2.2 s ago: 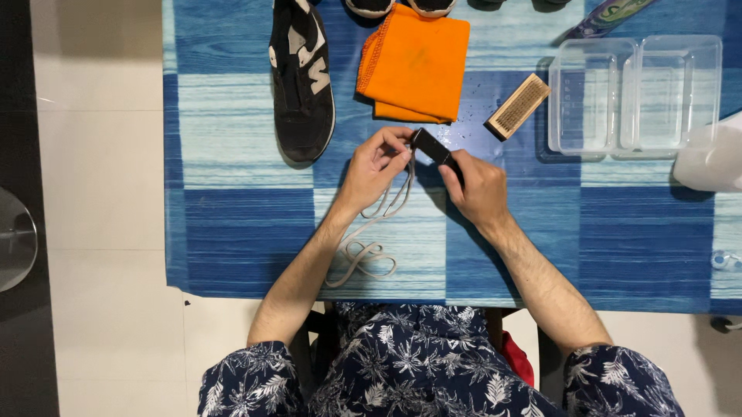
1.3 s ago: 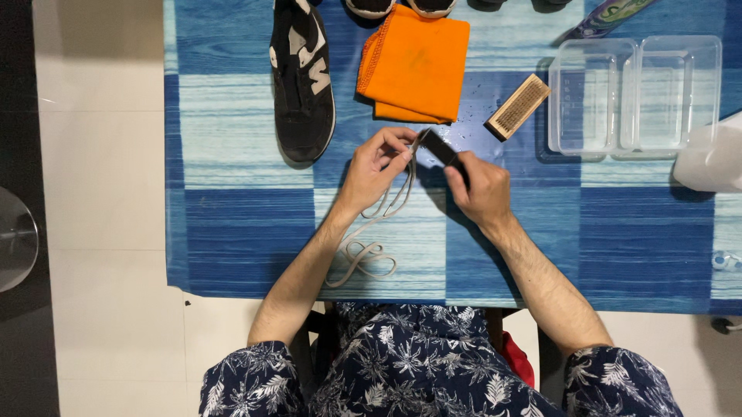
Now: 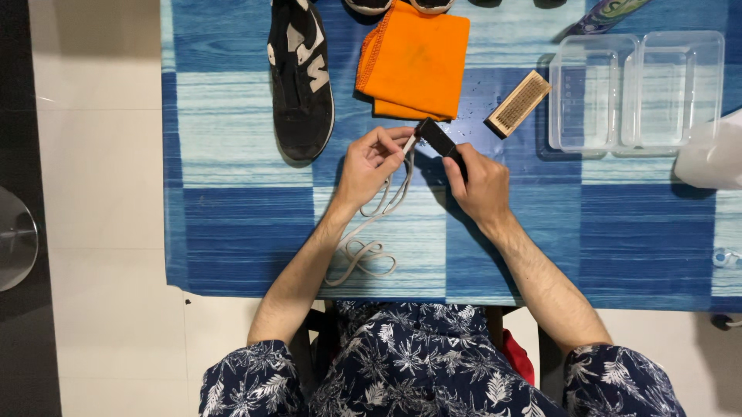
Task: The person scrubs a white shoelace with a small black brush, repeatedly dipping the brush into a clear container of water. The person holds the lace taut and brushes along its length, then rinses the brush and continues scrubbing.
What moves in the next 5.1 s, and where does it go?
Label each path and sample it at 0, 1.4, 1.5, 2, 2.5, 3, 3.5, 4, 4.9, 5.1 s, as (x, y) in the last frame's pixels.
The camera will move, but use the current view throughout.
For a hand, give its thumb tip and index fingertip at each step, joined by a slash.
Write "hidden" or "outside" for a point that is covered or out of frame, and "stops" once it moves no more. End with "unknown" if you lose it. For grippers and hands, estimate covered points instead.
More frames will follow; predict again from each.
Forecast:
left hand: (406, 153)/(400, 153) (406, 154)/(401, 152) (407, 150)/(402, 152) (391, 141)/(391, 145) (400, 145)/(398, 130) (395, 137)/(403, 146) (397, 145)/(402, 160) (408, 155)/(413, 163) (408, 160)/(411, 171) (410, 168)/(408, 188)
right hand: (446, 160)/(454, 159) (446, 161)/(455, 159) (454, 158)/(461, 157) (458, 155)/(461, 158) (454, 156)/(458, 163) (454, 156)/(456, 163) (453, 159)/(456, 166) (447, 163)/(451, 164) (454, 157)/(457, 160) (459, 151)/(446, 160)

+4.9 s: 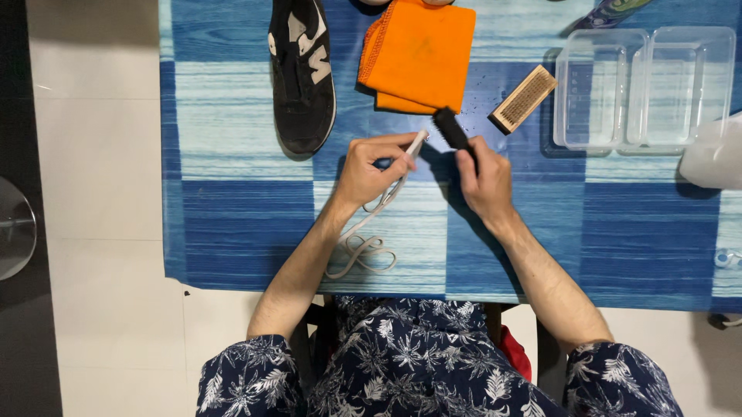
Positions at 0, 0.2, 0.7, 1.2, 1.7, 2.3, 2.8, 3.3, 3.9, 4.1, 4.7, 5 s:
white shoelace: (378, 210) (381, 210) (384, 209) (386, 208) (400, 205) (435, 198) (474, 202) (474, 202) (477, 202) (475, 201) (464, 203) (455, 203)
small black brush: (458, 139) (461, 138) (462, 142) (471, 135) (518, 136) (704, 133) stops
left hand: (411, 156)/(414, 167) (413, 164)/(411, 184) (420, 155)/(422, 162) (423, 160)/(428, 160) (443, 148)/(455, 147) (511, 151)/(509, 156) (560, 162)/(562, 163) (557, 163)/(556, 165) (560, 167)/(560, 169) (557, 166)/(557, 168) (546, 162)/(546, 163) (537, 158)/(538, 159)
right hand: (457, 153)/(460, 156) (463, 147)/(449, 157) (436, 162)/(436, 161) (454, 154)/(451, 150) (526, 149)/(502, 157) (711, 154)/(692, 152) (704, 144)/(712, 139) (696, 142)/(712, 132) (703, 145)/(715, 132) (702, 145)/(714, 133) (709, 144)/(708, 139) (714, 146)/(710, 141)

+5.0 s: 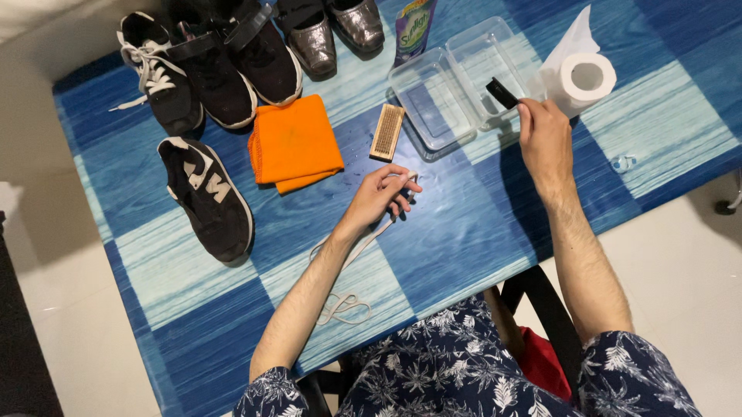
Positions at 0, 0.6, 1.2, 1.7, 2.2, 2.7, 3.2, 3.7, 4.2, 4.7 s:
white shoelace: (368, 241) (365, 242) (357, 248) (337, 263) (328, 268) (328, 268) (325, 266) stops
small black brush: (509, 100) (517, 90) (452, 115) (353, 174) (336, 195) (339, 188) (336, 193) (343, 184) (339, 189) (342, 180)
left hand: (405, 176)/(411, 176) (402, 176)/(408, 174) (358, 186)/(364, 182) (315, 197)/(325, 188) (298, 203)/(303, 186) stops
right hand: (522, 104)/(522, 100) (527, 101)/(523, 97) (460, 133)/(461, 120) (370, 182)/(362, 177) (346, 201)/(342, 193) (346, 197)/(346, 188) (344, 204)/(344, 193) (351, 192)/(350, 185) (347, 200)/(348, 192) (352, 192)/(352, 186)

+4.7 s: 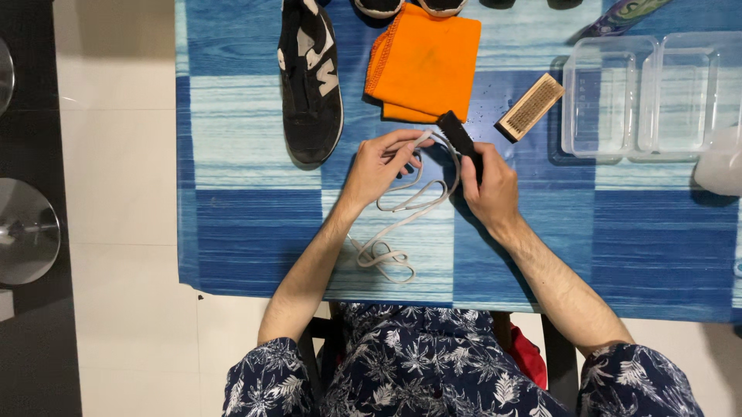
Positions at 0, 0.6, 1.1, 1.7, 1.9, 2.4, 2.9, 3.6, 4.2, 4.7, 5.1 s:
small black brush: (463, 140) (458, 143) (453, 153) (445, 160) (456, 151) (444, 159) (454, 150) (451, 151) (451, 152) (451, 159) (446, 157)
left hand: (410, 146)/(423, 133) (411, 145)/(425, 133) (413, 146)/(422, 136) (420, 155)/(415, 151) stops
right hand: (467, 160)/(468, 152) (462, 161)/(464, 153) (461, 167)/(460, 160) (454, 173)/(455, 164) (461, 167)/(463, 157) (451, 174)/(454, 164) (458, 164)/(463, 155) (456, 167)/(460, 157) (455, 169)/(459, 160) (460, 170)/(462, 161) (451, 174)/(455, 165)

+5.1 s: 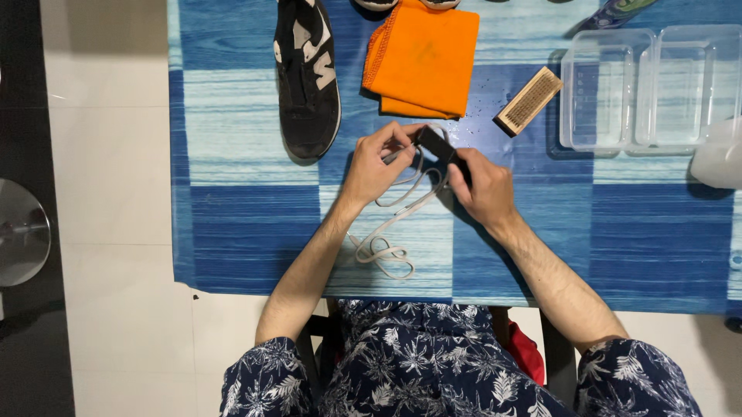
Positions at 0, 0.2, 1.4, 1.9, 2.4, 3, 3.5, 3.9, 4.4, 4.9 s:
small black brush: (445, 152) (454, 145) (457, 142) (458, 142) (455, 148) (459, 152) (448, 159) (450, 150) (457, 150) (450, 157)
left hand: (417, 150)/(412, 147) (417, 148)/(413, 147) (410, 142)/(407, 142) (410, 135)/(404, 144) (416, 150)/(414, 133) (421, 168)/(426, 164) (419, 148)/(420, 141) (418, 149)/(417, 143) stops
right hand: (450, 169)/(454, 159) (460, 161)/(463, 153) (465, 157)/(467, 152) (465, 159)/(467, 154) (465, 162)/(466, 157) (470, 166)/(470, 163) (455, 173)/(458, 165) (454, 168)/(458, 160) (464, 163)/(466, 157) (456, 170)/(460, 161)

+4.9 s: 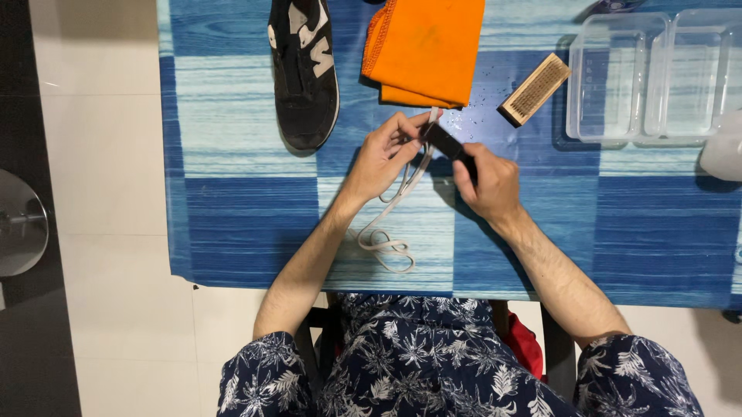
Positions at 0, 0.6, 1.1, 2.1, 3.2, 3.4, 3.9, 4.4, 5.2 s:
small black brush: (452, 148) (460, 144) (451, 143) (454, 146) (451, 142) (463, 137) (457, 136) (466, 136) (470, 130)
left hand: (422, 140)/(419, 137) (417, 136)/(418, 133) (416, 140)/(414, 139) (416, 135)/(419, 106) (416, 142)/(422, 103) (414, 141)/(419, 103) (415, 147)/(423, 101) (414, 150)/(423, 101) (419, 143)/(423, 128)
right hand: (458, 161)/(462, 152) (468, 156)/(470, 149) (457, 160)/(462, 150) (463, 157)/(466, 149) (453, 160)/(460, 148) (470, 151)/(472, 144) (460, 155)/(465, 145) (473, 149)/(475, 143) (478, 145)/(476, 143)

